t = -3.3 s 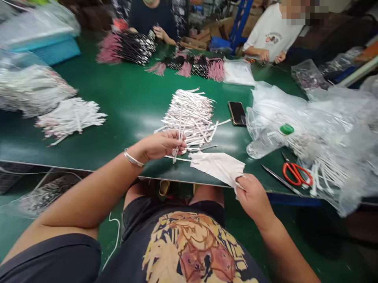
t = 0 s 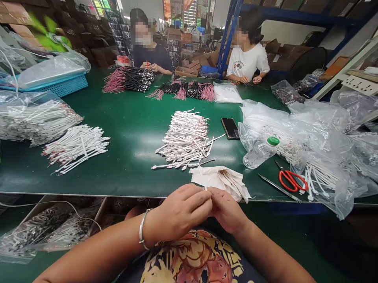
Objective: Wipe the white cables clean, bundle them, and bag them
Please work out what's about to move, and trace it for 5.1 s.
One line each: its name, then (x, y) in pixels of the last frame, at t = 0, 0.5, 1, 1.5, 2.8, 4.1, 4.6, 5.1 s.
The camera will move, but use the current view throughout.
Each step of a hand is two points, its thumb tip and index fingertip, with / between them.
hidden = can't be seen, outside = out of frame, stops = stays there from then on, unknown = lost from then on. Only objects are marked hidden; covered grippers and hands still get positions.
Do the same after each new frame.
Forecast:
single white cable: (206, 189) (206, 168) (209, 171) (220, 178) (201, 174) (199, 171) (202, 171) (202, 168)
metal tweezers: (279, 188) (279, 188) (279, 188) (279, 188) (269, 183) (201, 183) stops
left hand: (203, 217)/(220, 209) (198, 189)/(198, 185) (203, 187)/(200, 184) (199, 188)/(202, 187) (196, 183)/(195, 183) stops
right hand: (209, 190)/(200, 197) (199, 182)/(192, 181) (210, 186)/(203, 183) (205, 185)/(203, 186) (272, 187)/(267, 178) (203, 185)/(195, 176) stops

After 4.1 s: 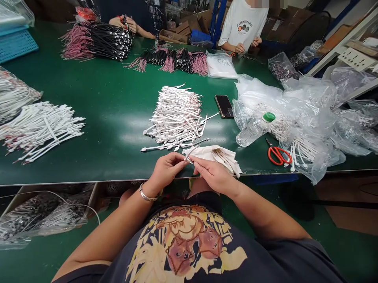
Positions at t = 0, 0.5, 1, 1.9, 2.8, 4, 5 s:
white wiping cloth: (220, 157) (220, 157) (220, 157) (220, 157) (202, 160) (223, 153) (206, 161)
single white cable: (191, 152) (193, 152) (193, 149) (192, 142) (187, 143) (176, 138) (138, 139)
metal tweezers: (194, 163) (195, 162) (195, 162) (196, 161) (219, 137) (226, 145) (226, 145)
left hand: (188, 162)/(187, 161) (188, 162)/(187, 161) (188, 162)/(186, 162) (188, 162)/(184, 162) (185, 161)/(180, 163) (184, 154)/(177, 156) (155, 154)/(153, 158)
right hand: (196, 165)/(187, 156) (196, 167)/(187, 158) (195, 167)/(187, 159) (195, 165)/(188, 159) (214, 144)/(215, 147) (211, 162)/(210, 165) (210, 163)/(209, 162)

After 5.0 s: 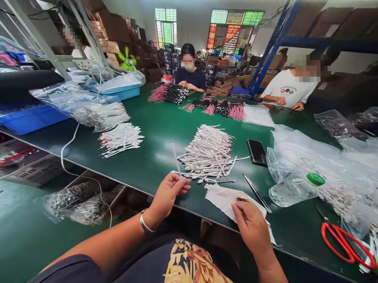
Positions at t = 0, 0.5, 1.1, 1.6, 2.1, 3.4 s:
single white cable: (177, 160) (122, 155) hidden hidden hidden hidden
left hand: (185, 177)/(182, 180) (135, 153)/(138, 156) (129, 140)/(124, 143) (128, 140)/(125, 143) (127, 135)/(127, 138) (127, 143)/(125, 144)

